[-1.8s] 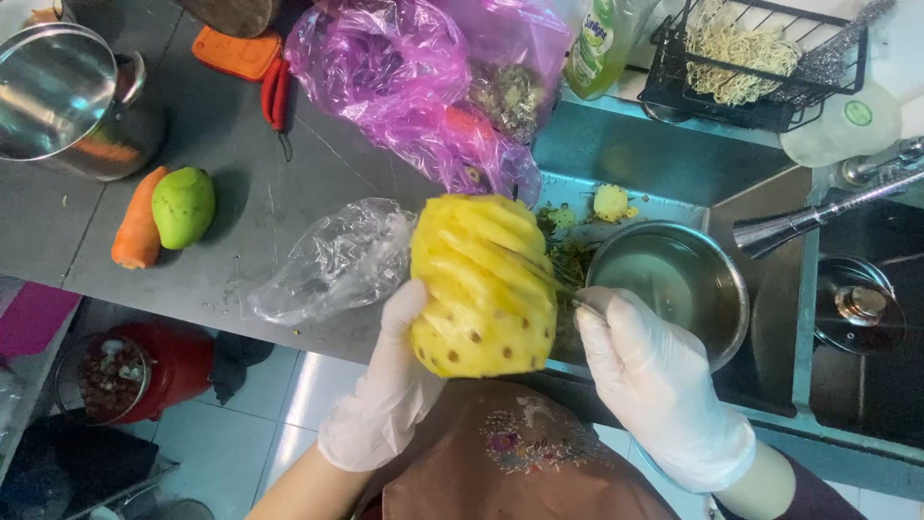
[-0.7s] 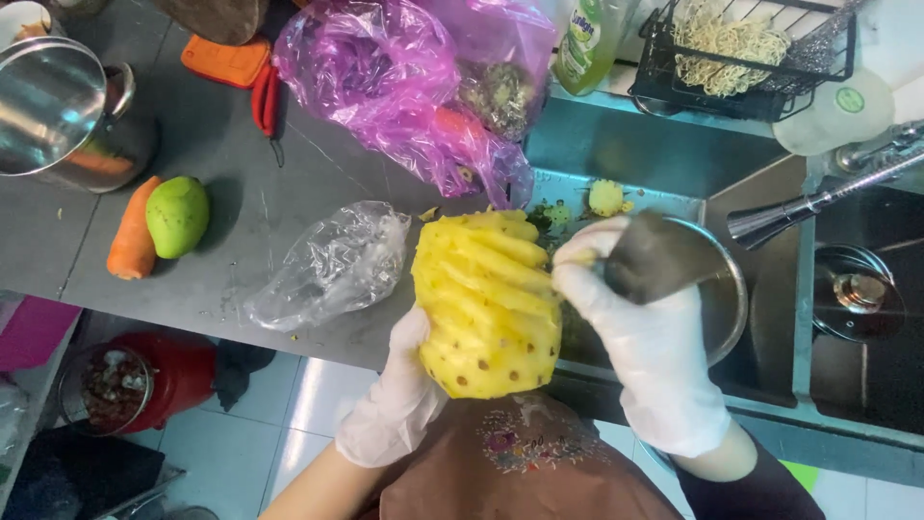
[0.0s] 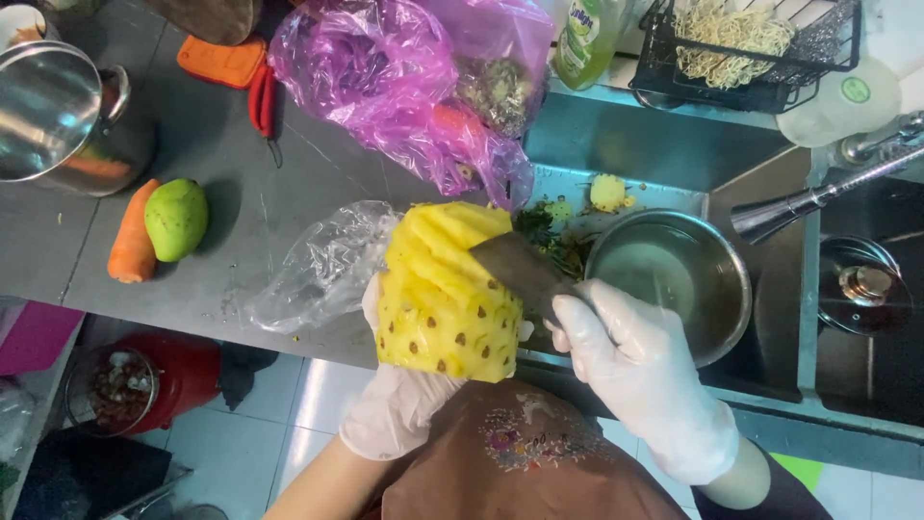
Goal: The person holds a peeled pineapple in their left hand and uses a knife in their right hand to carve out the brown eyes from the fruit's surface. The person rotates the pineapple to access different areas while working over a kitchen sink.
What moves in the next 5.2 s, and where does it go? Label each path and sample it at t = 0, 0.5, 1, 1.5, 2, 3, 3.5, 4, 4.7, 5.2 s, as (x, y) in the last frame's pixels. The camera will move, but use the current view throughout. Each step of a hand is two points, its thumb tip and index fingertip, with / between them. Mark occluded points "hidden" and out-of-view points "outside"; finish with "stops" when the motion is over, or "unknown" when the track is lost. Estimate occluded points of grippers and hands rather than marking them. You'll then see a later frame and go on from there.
peeled yellow pineapple: (449, 292) (450, 295) (453, 305) (460, 303) (458, 296) (456, 301) (471, 294) (475, 298) (487, 305) (481, 306)
broad-bladed knife: (534, 282) (553, 275) (538, 279) (535, 262) (539, 259) (548, 293) (555, 262) (550, 262) (550, 278) (537, 273)
left hand: (404, 273)/(438, 256) (423, 264)/(455, 251) (428, 260)/(461, 249) (427, 257)/(462, 249) (424, 258)/(459, 252) (423, 250)/(459, 247) (430, 254)/(464, 253) (433, 265)/(487, 265) (433, 278)/(487, 271) (431, 283)/(472, 275)
right hand: (565, 308)/(554, 325) (576, 288)/(567, 341) (560, 288)/(561, 341) (555, 280)/(545, 340) (564, 281)/(548, 337) (570, 310)/(558, 370) (579, 277)/(559, 332) (571, 283)/(560, 328) (588, 315)/(591, 322) (563, 312)/(568, 318)

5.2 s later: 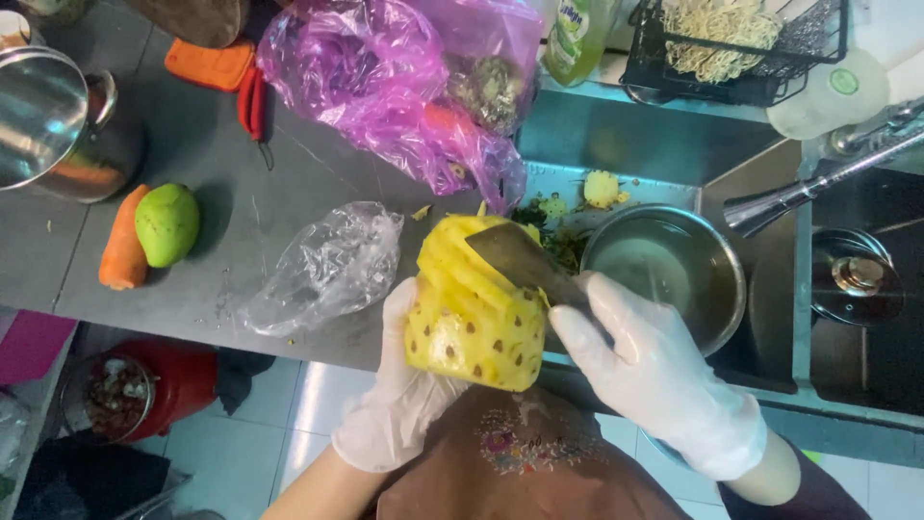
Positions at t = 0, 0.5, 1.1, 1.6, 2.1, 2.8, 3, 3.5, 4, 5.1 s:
peeled yellow pineapple: (476, 303) (470, 301) (454, 280) (460, 291) (459, 277) (447, 285) (442, 288) stops
broad-bladed knife: (531, 269) (515, 260) (516, 283) (510, 289) (523, 246) (543, 276) (524, 289) (518, 292) (531, 286) (533, 289)
left hand: (425, 281)/(467, 273) (415, 276)/(470, 270) (400, 275)/(458, 260) (395, 279)/(459, 255) (390, 281)/(446, 237) (378, 283)/(436, 254) (368, 295)/(423, 264) (377, 282)/(418, 260) (392, 278)/(432, 260) (401, 280)/(442, 267)
right hand: (558, 308)/(563, 314) (560, 310)/(550, 320) (573, 323)/(574, 302) (554, 324)/(555, 307) (525, 288)/(539, 233) (571, 313)/(546, 352) (566, 326)/(551, 352) (564, 325)/(553, 334) (567, 314)/(555, 341) (558, 319)/(552, 365)

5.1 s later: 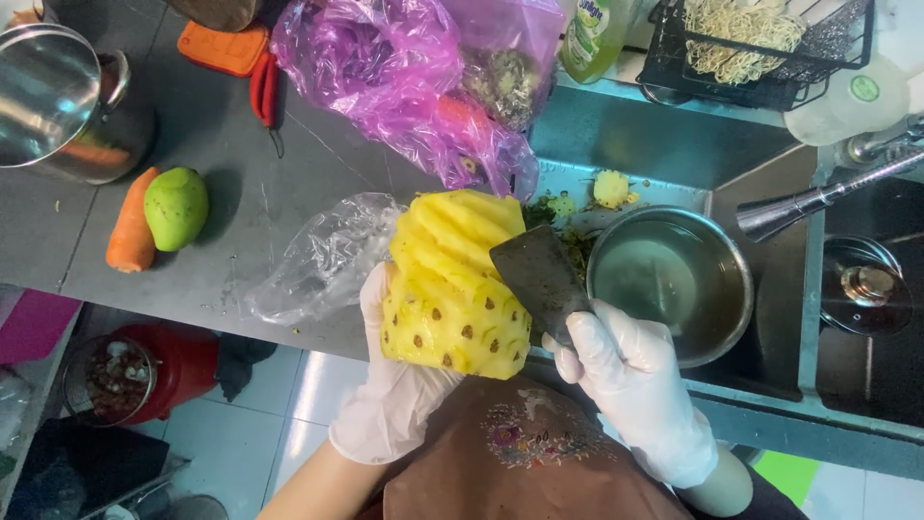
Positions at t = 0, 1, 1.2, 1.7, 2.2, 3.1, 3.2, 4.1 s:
peeled yellow pineapple: (456, 285) (475, 297) (471, 293) (476, 286) (457, 264) (476, 268) (476, 265) (502, 251)
broad-bladed knife: (549, 286) (557, 295) (550, 302) (584, 260) (528, 285) (521, 270) (552, 266) (610, 197)
left hand: (416, 272)/(457, 260) (420, 273)/(460, 260) (416, 271)/(458, 261) (413, 268)/(464, 248) (395, 255)/(442, 227) (412, 260)/(468, 232) (407, 259)/(470, 228) (455, 295)/(414, 192)
right hand: (574, 317)/(565, 364) (589, 328)/(575, 371) (587, 341)/(576, 342) (585, 309)/(591, 343) (579, 324)/(580, 305) (555, 307)/(557, 250) (563, 302)/(567, 249) (564, 321)/(533, 235)

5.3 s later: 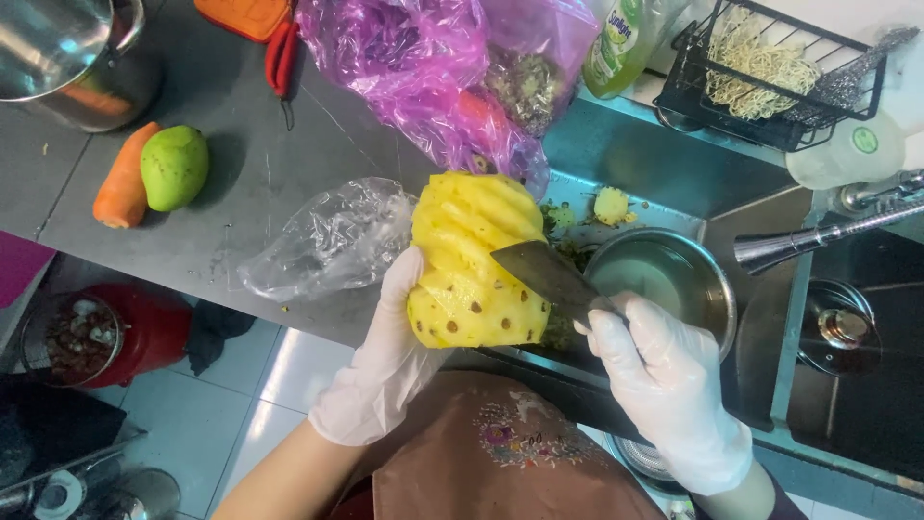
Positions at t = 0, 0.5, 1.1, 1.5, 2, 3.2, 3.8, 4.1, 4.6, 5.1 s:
peeled yellow pineapple: (478, 261) (498, 280) (480, 247) (494, 259) (489, 254) (485, 264) (491, 273) (498, 276) (494, 271) (454, 251)
broad-bladed knife: (554, 283) (520, 283) (537, 277) (534, 278) (550, 249) (565, 287) (533, 274) (550, 280) (621, 247) (528, 296)
left hand: (416, 255)/(470, 231) (454, 273)/(497, 260) (426, 245)/(456, 220) (454, 261)/(483, 227) (441, 257)/(470, 229) (419, 238)/(481, 233) (438, 246)/(488, 242) (446, 255)/(501, 252) (423, 251)/(496, 237) (381, 243)/(442, 213)
right hand: (601, 321)/(606, 309) (569, 324)/(584, 317) (588, 317)/(590, 304) (568, 312)/(580, 289) (564, 305)/(575, 251) (595, 326)/(581, 345) (570, 323)/(561, 334) (568, 344)/(567, 336) (622, 299)/(622, 306) (571, 340)/(573, 318)

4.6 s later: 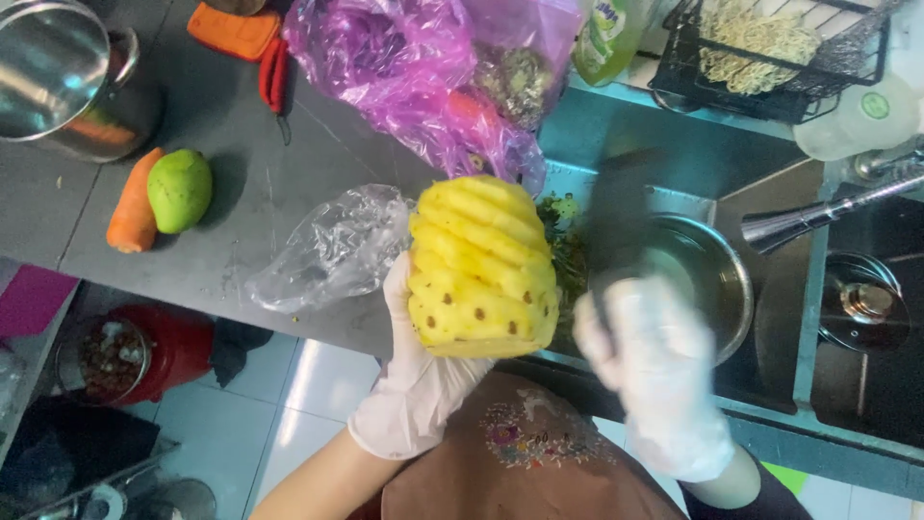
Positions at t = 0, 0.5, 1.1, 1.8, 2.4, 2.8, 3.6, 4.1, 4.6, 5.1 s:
peeled yellow pineapple: (482, 267) (439, 250) (463, 264) (458, 255) (440, 256) (445, 262) (460, 252) (457, 253) (460, 256) (439, 255)
broad-bladed knife: (614, 234) (520, 290) (518, 294) (612, 232) (599, 246) (543, 289) (548, 280) (527, 277) (512, 281) (608, 240)
left hand: (410, 252)/(484, 233) (364, 248)/(427, 213) (393, 265)/(460, 226) (383, 245)/(464, 218) (396, 217)/(468, 198) (405, 212)/(453, 199) (390, 241)/(480, 212) (388, 244)/(483, 215) (385, 243)/(464, 213) (369, 261)/(436, 222)
right hand: (618, 287)/(619, 293) (566, 331)/(567, 309) (555, 329)/(556, 304) (628, 278)/(589, 292) (601, 309)/(595, 291) (573, 325)/(555, 353) (577, 328)/(565, 333) (546, 321)/(551, 279) (546, 303)/(552, 252) (615, 282)/(583, 277)

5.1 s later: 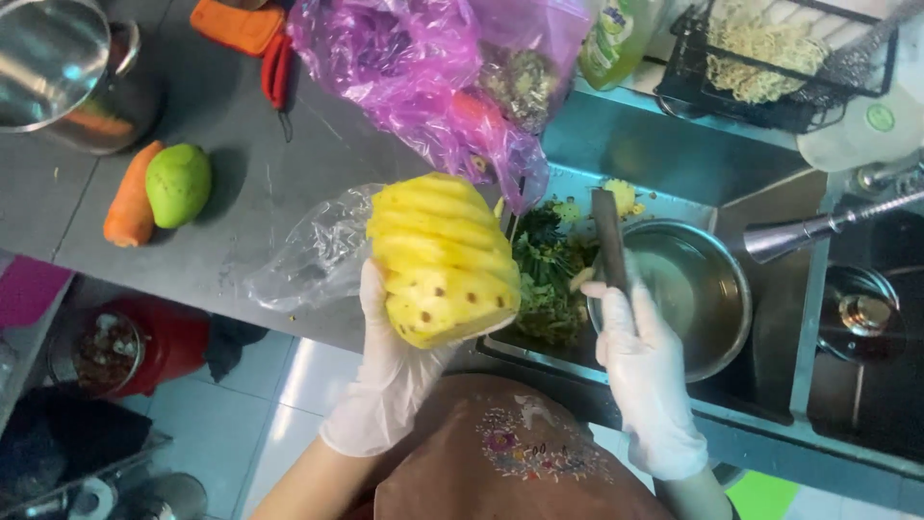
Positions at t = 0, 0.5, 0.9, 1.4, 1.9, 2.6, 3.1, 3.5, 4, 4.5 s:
peeled yellow pineapple: (442, 260) (432, 263) (434, 264) (457, 275) (463, 278) (462, 282) (444, 260) (459, 260) (466, 255) (460, 252)
broad-bladed knife: (612, 248) (537, 298) (540, 299) (535, 304) (523, 292) (556, 271) (508, 316) (512, 303) (507, 284) (511, 304)
left hand: (370, 265)/(439, 225) (366, 277)/(408, 237) (366, 271)/(409, 237) (402, 276)/(450, 244) (415, 265)/(461, 245) (408, 266)/(459, 248) (400, 255)/(425, 236) (426, 264)/(440, 225) (446, 260)/(443, 215) (432, 258)/(437, 212)
right hand: (618, 291)/(585, 285) (566, 329)/(541, 338) (560, 336)/(546, 362) (557, 345)/(548, 374) (554, 335)/(542, 363) (579, 309)/(557, 354) (561, 335)/(546, 303) (559, 317)/(551, 265) (542, 324)/(545, 245) (562, 342)/(538, 249)

